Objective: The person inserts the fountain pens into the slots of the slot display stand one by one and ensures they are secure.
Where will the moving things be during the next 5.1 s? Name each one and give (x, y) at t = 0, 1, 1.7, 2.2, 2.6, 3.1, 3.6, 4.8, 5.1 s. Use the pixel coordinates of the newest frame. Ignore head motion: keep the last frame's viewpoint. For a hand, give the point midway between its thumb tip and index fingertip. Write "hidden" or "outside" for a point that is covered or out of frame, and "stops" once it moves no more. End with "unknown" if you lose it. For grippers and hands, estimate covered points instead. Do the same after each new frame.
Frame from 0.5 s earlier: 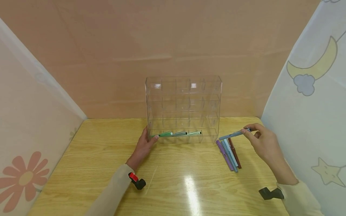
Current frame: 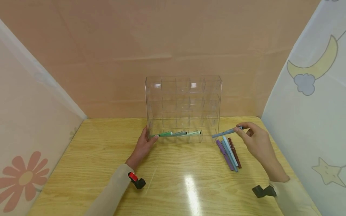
gray-blue fountain pen: (228, 132) (215, 128) (209, 130) (206, 131) (204, 132) stops
right hand: (240, 129) (225, 126) (218, 128) (216, 129) (214, 130) (214, 131) stops

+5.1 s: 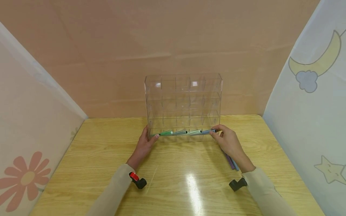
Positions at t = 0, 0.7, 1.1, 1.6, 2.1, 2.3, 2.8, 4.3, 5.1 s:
dark red fountain pen: (238, 161) (238, 161) (238, 161) (238, 161) (238, 161) (238, 161) (238, 161) (235, 151) (238, 152)
right hand: (214, 132) (217, 132) (222, 135) (224, 136) (230, 138) (232, 138) (235, 138) (237, 141) (239, 141)

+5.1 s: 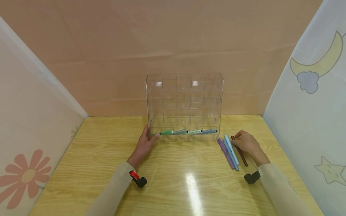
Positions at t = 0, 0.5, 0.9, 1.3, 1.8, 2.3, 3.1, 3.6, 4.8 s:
dark red fountain pen: (240, 152) (243, 150) (245, 150) (246, 150) (247, 149) (248, 148) (248, 138) (245, 131) (233, 126)
right hand: (239, 141) (241, 140) (244, 140) (244, 139) (247, 138) (251, 137) (256, 132) (256, 128) (243, 125)

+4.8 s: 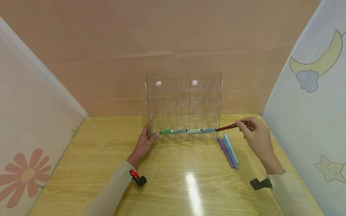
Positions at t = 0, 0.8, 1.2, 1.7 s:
dark red fountain pen: (231, 126) (225, 128) (222, 129) (219, 130)
right hand: (242, 124) (234, 126) (231, 128) (228, 129)

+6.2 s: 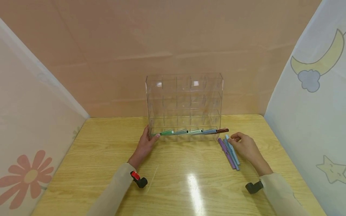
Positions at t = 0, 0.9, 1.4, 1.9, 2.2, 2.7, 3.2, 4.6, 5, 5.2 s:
pale blue fountain pen: (232, 150) (233, 150) (234, 150) (234, 149) (236, 150) (238, 148) (242, 143) (244, 111) (229, 109) (221, 109)
right hand: (234, 140) (234, 142) (234, 142) (234, 143) (235, 143) (238, 140) (246, 137) (250, 107) (235, 108) (227, 108)

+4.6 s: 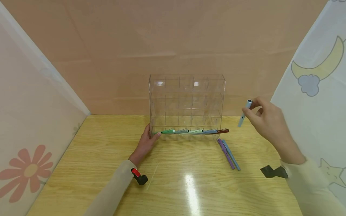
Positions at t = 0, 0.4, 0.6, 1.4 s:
pale blue fountain pen: (245, 113) (231, 110) (223, 110) (197, 109)
right hand: (251, 109) (237, 109) (229, 109) (203, 109)

